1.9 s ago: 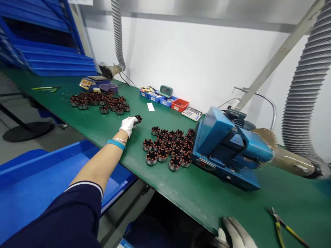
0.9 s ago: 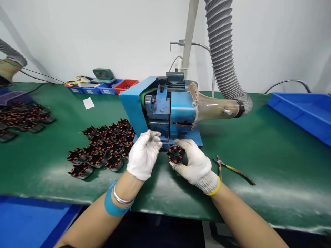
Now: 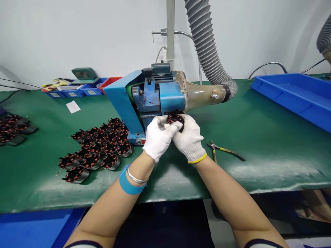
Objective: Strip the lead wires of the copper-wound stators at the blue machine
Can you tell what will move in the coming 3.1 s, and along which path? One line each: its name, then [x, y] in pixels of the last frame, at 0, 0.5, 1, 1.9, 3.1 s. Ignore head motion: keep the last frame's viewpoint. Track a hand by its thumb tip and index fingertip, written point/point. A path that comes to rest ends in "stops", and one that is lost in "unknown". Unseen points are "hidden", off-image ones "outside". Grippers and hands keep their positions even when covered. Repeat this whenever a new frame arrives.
copper-wound black stator: [175, 122] [176, 122] [159, 139] [157, 140] [171, 126]
left hand: [182, 123]/[172, 119] [181, 128]/[171, 120] [169, 145]/[160, 124] [165, 141]/[157, 125] [174, 133]/[167, 115]
right hand: [168, 124]/[175, 116] [169, 128]/[177, 118] [162, 154]/[159, 129] [162, 144]/[158, 139] [166, 128]/[167, 118]

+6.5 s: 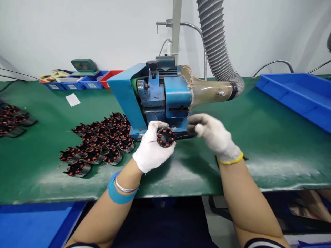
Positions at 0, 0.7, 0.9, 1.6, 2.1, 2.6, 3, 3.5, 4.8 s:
copper-wound black stator: [165, 137] [170, 137] [173, 133] [173, 121] [175, 121] [175, 139] [94, 176] hidden hidden
copper-wound black stator: [79, 169] [79, 169] [79, 169] [79, 169] [79, 169] [79, 169] [79, 169] [79, 169] [178, 122]
left hand: [173, 142]/[167, 128] [178, 140]/[167, 124] [182, 138]/[172, 120] [183, 127]/[175, 114] [183, 126]/[174, 113] [188, 141]/[177, 123] [111, 176]/[95, 157] [48, 167]/[22, 166] [183, 132]/[172, 115]
right hand: [190, 126]/[188, 124] [203, 111]/[204, 120] [181, 126]/[179, 121] [182, 117]/[175, 113] [183, 116]/[177, 113] [187, 131]/[178, 125] [179, 143]/[173, 137] [173, 145]/[170, 139] [173, 127]/[179, 113]

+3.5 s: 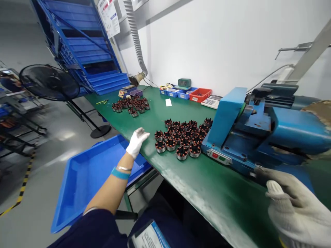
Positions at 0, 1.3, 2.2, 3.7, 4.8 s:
copper-wound black stator: [160, 147] [272, 159] [263, 162] [243, 160] [258, 162]
left hand: [152, 134]/[143, 127] [286, 177]/[271, 148] [272, 175]/[266, 148] [262, 173]/[260, 153] [266, 172]/[262, 149]
right hand: [265, 181]/[260, 173] [271, 163]/[284, 151] [258, 166]/[281, 154] [271, 176]/[261, 163] [258, 162]/[267, 149]

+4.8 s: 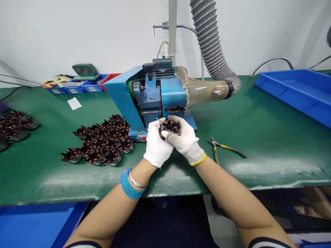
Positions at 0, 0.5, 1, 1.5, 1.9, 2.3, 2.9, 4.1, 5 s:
copper-wound black stator: [170, 129] [171, 122] [170, 122] [173, 130] [166, 135] [165, 133] [166, 134] [163, 137] [171, 123]
left hand: [173, 135]/[164, 120] [173, 129]/[167, 113] [172, 128]/[164, 114] [174, 136]/[167, 121] [178, 139]/[166, 123] [178, 140]/[167, 123] [174, 141]/[165, 125] [171, 145]/[165, 128] [178, 128]/[169, 114]
right hand: [162, 132]/[167, 117] [168, 122]/[168, 113] [167, 121]/[167, 114] [167, 134]/[168, 119] [179, 142]/[168, 128] [185, 125]/[186, 115] [179, 129]/[175, 128] [199, 113]/[198, 122] [178, 120]/[172, 114]

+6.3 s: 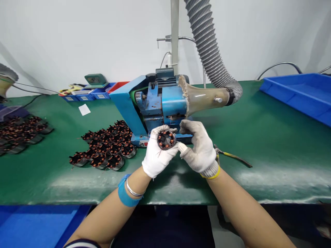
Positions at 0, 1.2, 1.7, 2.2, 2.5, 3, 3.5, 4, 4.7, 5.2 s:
copper-wound black stator: [167, 140] [123, 202] hidden hidden hidden hidden hidden hidden hidden hidden
copper-wound black stator: [79, 160] [79, 160] [79, 160] [67, 165] [113, 183] [185, 134] [175, 126] [177, 127] [161, 137] [166, 143]
left hand: [183, 146]/[167, 129] [131, 211]/[128, 185] [76, 174]/[61, 172] [81, 162]/[73, 157] [123, 196]/[121, 165] [184, 149]/[174, 128] [177, 130]/[172, 127] [179, 131]/[171, 126] [166, 153]/[164, 122] [169, 148]/[167, 133]
right hand: [179, 146]/[181, 123] [184, 135]/[192, 118] unknown

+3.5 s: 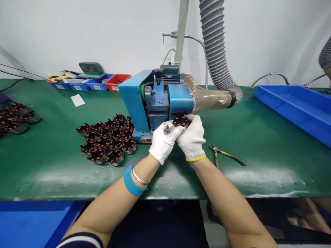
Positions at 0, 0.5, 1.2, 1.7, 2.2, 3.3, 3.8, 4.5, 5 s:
copper-wound black stator: [181, 123] [183, 124] [170, 133] [172, 140] [171, 135] [180, 127] [160, 134] [165, 138] [163, 138]
left hand: [183, 127]/[177, 124] [185, 128]/[176, 123] [177, 148]/[171, 118] [174, 144]/[174, 129] [176, 140]/[169, 127] [179, 130]/[177, 121] [174, 139]/[160, 125] [171, 146]/[169, 129] [167, 144]/[166, 128]
right hand: [175, 126]/[185, 118] [174, 125]/[186, 118] [168, 153]/[172, 119] [182, 130]/[175, 130] [175, 131]/[177, 124] [173, 126]/[178, 119] [165, 152]/[169, 125] [175, 141]/[171, 124] [169, 144]/[168, 127]

